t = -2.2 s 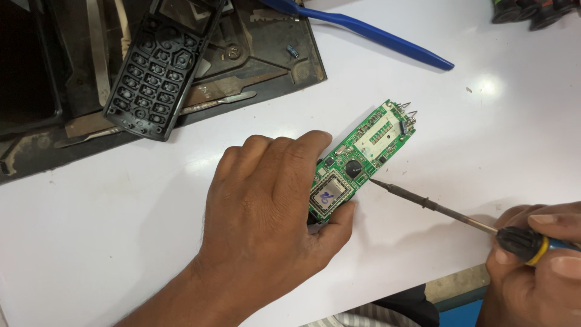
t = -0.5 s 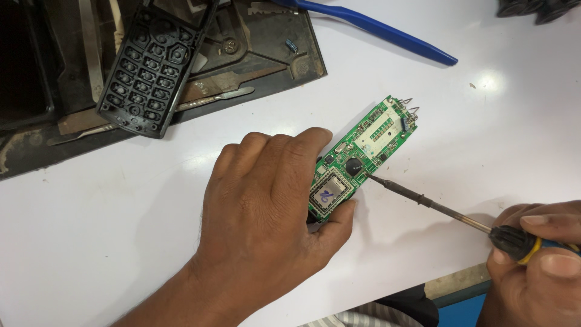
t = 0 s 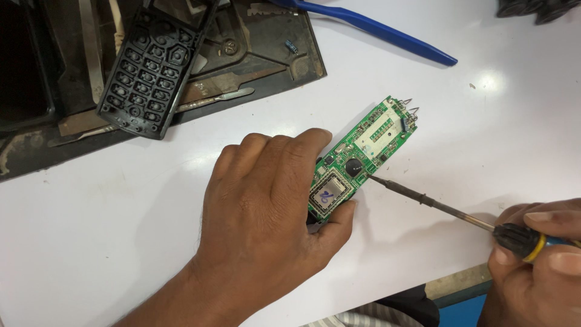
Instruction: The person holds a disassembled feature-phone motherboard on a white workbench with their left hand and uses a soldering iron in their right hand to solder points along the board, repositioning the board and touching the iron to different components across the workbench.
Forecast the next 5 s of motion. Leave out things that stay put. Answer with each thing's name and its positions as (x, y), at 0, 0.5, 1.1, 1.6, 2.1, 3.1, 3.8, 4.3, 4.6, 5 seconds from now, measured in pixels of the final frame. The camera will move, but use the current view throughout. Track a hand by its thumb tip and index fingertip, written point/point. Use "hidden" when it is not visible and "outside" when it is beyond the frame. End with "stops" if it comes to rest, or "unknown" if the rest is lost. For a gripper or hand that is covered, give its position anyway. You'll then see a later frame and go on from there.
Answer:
green phone circuit board: (358, 162) (356, 161) (356, 161) (356, 161) (355, 160) (356, 162) (350, 156) (359, 144) (360, 129) (378, 114)
blue and yellow soldering iron: (516, 239) (512, 241) (516, 238) (507, 244) (504, 248) (510, 242) (538, 225) (539, 174) (517, 146) (515, 115)
left hand: (343, 209)/(321, 134) (344, 209)/(320, 134) (344, 207)/(321, 132) (343, 207)/(320, 132) (342, 208)/(319, 133) (343, 209)/(320, 135) (326, 189)/(311, 119) (342, 181)/(333, 105) (346, 165)/(344, 91) (353, 127)/(348, 60)
right hand: (513, 226)/(542, 225) (513, 228)/(535, 224) (518, 231)/(556, 235) (497, 232)/(537, 228) (490, 249)/(537, 234) (503, 233)/(543, 227) (537, 213)/(531, 215) (555, 193)/(555, 176) (523, 159)/(540, 135) (518, 126)/(521, 112)

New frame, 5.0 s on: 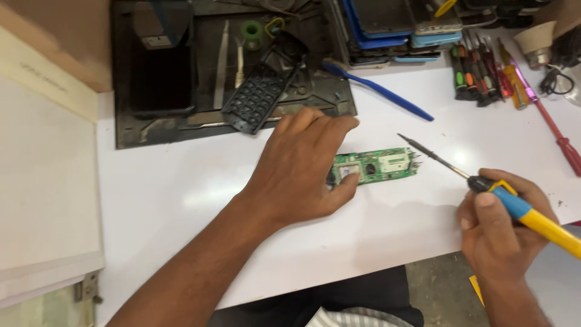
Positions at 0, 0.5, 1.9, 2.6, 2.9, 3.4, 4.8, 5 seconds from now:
green phone circuit board: (372, 167) (376, 162) (339, 178) (340, 200) (341, 201) (342, 195) stops
blue and yellow soldering iron: (480, 185) (490, 174) (458, 225) (465, 276) (458, 280) (450, 266) (454, 262) (454, 262)
left hand: (350, 176)/(351, 122) (329, 153)/(355, 123) (320, 208)/(315, 152) (321, 237)/(309, 175) (322, 237)/(311, 177) (323, 229)/(313, 172) stops
right hand: (483, 194)/(484, 183) (495, 179)/(496, 171) (472, 231)/(477, 214) (469, 281)/(481, 268) (459, 281)/(476, 268) (450, 268)/(466, 256) (462, 262)/(466, 250) (462, 262)/(467, 249)

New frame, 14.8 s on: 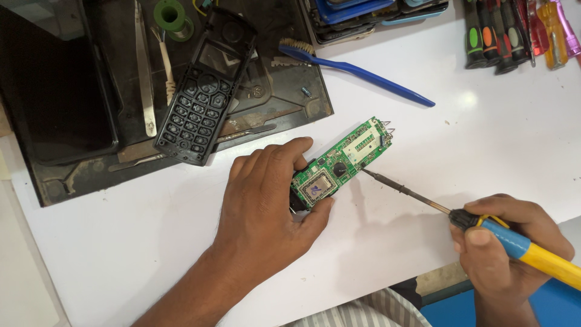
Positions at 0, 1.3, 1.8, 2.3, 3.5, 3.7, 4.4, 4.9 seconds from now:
blue and yellow soldering iron: (464, 220) (479, 217) (471, 216) (459, 214) (448, 219) stops
left hand: (325, 203)/(306, 142) (321, 202)/(304, 141) (330, 216)/(315, 153) (331, 204)/(317, 143) (335, 197)/(330, 169) (336, 197)/(331, 170) stops
right hand: (471, 222)/(478, 205) (494, 218)/(497, 207) (488, 218)/(484, 208) (472, 215)/(477, 198) (450, 219)/(466, 205) (451, 219)/(465, 206) (453, 223)/(465, 209) (454, 223)/(467, 208)

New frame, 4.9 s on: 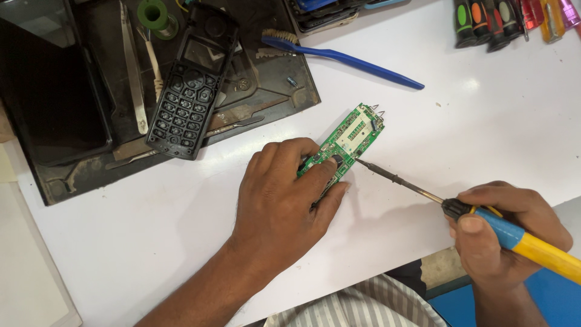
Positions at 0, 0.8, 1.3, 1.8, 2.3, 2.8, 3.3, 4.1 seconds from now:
blue and yellow soldering iron: (457, 210) (458, 209) (458, 210) (457, 210) (458, 209) (458, 210) (459, 209) (485, 205)
right hand: (462, 210)/(476, 194) (464, 209)/(475, 194) (465, 209)/(477, 195) (466, 210)/(478, 195) (466, 209)/(476, 195) (465, 211)/(477, 194) (466, 209)/(478, 195) (504, 205)/(505, 193)

